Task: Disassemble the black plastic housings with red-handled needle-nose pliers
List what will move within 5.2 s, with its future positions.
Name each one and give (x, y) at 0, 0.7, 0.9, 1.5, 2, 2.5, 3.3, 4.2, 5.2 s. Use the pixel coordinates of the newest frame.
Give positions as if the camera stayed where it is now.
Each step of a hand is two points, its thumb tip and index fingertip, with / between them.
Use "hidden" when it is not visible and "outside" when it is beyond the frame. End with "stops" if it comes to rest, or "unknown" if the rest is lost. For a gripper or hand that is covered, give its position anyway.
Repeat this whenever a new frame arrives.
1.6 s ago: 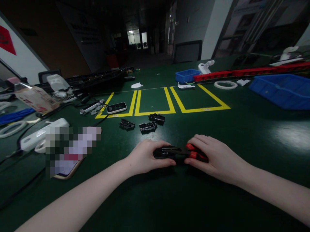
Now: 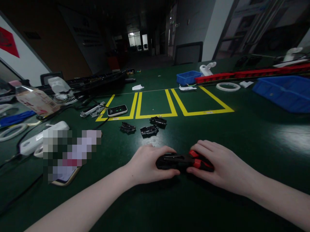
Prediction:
red-handled needle-nose pliers: (194, 161) (194, 160) (196, 157) (197, 155) (196, 153) (196, 154) (198, 150) (199, 152) (199, 153)
black plastic housing: (167, 162) (165, 161) (164, 159) (164, 157) stops
left hand: (178, 174)/(177, 154) (177, 170)/(176, 155) (176, 168)/(175, 154) (175, 166)/(176, 151) (174, 163)/(176, 146) (173, 164)/(176, 150) (172, 161)/(174, 148) (173, 163)/(176, 147) (177, 166)/(174, 148)
right hand: (188, 168)/(191, 158) (189, 166)/(190, 154) (191, 164)/(192, 153) (192, 162)/(194, 152) (191, 158)/(195, 152) (191, 161)/(194, 153) (194, 156)/(196, 147) (200, 157)/(198, 148) (203, 157)/(197, 149)

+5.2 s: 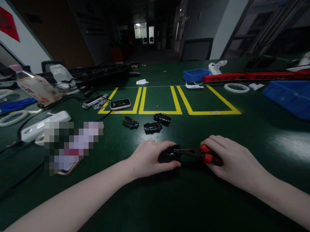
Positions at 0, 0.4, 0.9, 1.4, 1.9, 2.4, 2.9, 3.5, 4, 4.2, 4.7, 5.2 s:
black plastic housing: (169, 155) (169, 156) (169, 154) (168, 155) (168, 155) (168, 153) (168, 153) (169, 152) (171, 153) (173, 155) (172, 160) (172, 160)
left hand: (180, 165)/(178, 147) (180, 165)/(176, 152) (179, 164)/(176, 147) (179, 164)/(177, 150) (180, 164)/(178, 152) (176, 161)/(175, 144) (178, 163)/(177, 145) (179, 162)/(177, 142) (180, 166)/(178, 135) (183, 175)/(179, 133) (183, 184)/(178, 145) (183, 186)/(180, 144)
right hand: (207, 158)/(201, 150) (207, 159)/(200, 150) (204, 159)/(199, 150) (204, 160)/(199, 152) (204, 161)/(200, 153) (201, 159)/(198, 153) (207, 158)/(201, 148) (201, 158)/(199, 154) (203, 156)/(203, 152) (204, 157)/(203, 152) (206, 159)/(202, 152) (204, 160)/(201, 153)

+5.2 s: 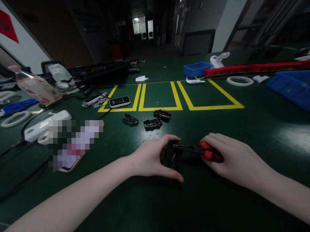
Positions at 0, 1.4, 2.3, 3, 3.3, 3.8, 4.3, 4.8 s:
left hand: (183, 181)/(181, 139) (184, 182)/(181, 145) (187, 183)/(182, 145) (186, 182)/(181, 144) (187, 180)/(181, 140) (188, 179)/(181, 139) (188, 179)/(181, 138) (188, 176)/(179, 138)

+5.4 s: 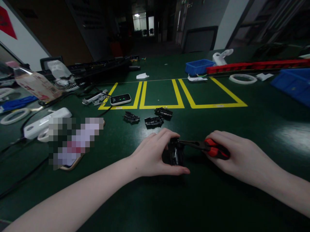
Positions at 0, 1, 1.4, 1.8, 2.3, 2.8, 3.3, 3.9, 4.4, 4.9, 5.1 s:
left hand: (190, 174)/(181, 138) (189, 172)/(190, 134) (190, 173)/(189, 135) (189, 174)/(183, 130) (189, 175)/(182, 137) (189, 171)/(178, 134) (191, 176)/(181, 139) (190, 170)/(180, 131) (189, 169)/(181, 133) (189, 166)/(180, 135) (190, 167)/(181, 136)
right hand: (208, 152)/(206, 147) (208, 152)/(207, 147) (207, 152)/(206, 146) (209, 153)/(208, 147) (208, 153)/(207, 148) (210, 151)/(209, 146) (213, 151)/(211, 146) (211, 152)/(202, 137) (210, 152)/(204, 142) (209, 151)/(206, 142) (209, 151)/(206, 139)

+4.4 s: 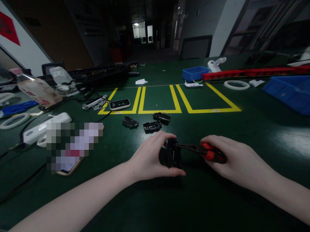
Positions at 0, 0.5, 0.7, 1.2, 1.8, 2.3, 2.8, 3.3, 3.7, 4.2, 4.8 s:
black plastic housing: (172, 153) (171, 152) (171, 153) (173, 156) (174, 157) (175, 159) (175, 159) (175, 159) stops
left hand: (185, 174)/(178, 138) (186, 171)/(177, 139) (186, 171)/(177, 140) (187, 178)/(179, 140) (187, 180)/(181, 141) (188, 184)/(181, 144) (186, 184)/(181, 143) (187, 183)/(181, 143) (183, 178)/(181, 141) (188, 183)/(181, 141) (188, 180)/(180, 142)
right hand: (206, 156)/(200, 146) (205, 155)/(203, 146) (205, 155)/(202, 143) (205, 156)/(201, 144) (206, 155)/(200, 144) (209, 155)/(201, 143) (207, 153)/(202, 145) (209, 152)/(202, 145) (215, 150)/(205, 143) stops

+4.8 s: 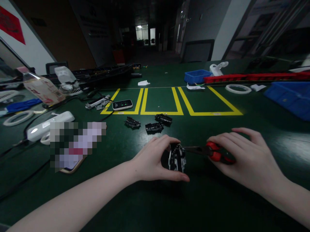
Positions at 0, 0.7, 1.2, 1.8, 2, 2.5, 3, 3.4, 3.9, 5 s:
red-handled needle-nose pliers: (211, 151) (207, 153) stops
left hand: (189, 182)/(182, 143) (188, 183)/(185, 143) (188, 185)/(183, 146) (188, 186)/(182, 147) (188, 188)/(183, 148) (189, 186)/(182, 148) (189, 185)/(182, 146) (190, 186)/(181, 150) (189, 185)/(182, 147) (188, 186)/(182, 148)
right hand: (216, 151)/(206, 143) (211, 153)/(203, 144) (209, 155)/(202, 145) (208, 158)/(201, 148) (209, 160)/(201, 149) (207, 158)/(202, 149) stops

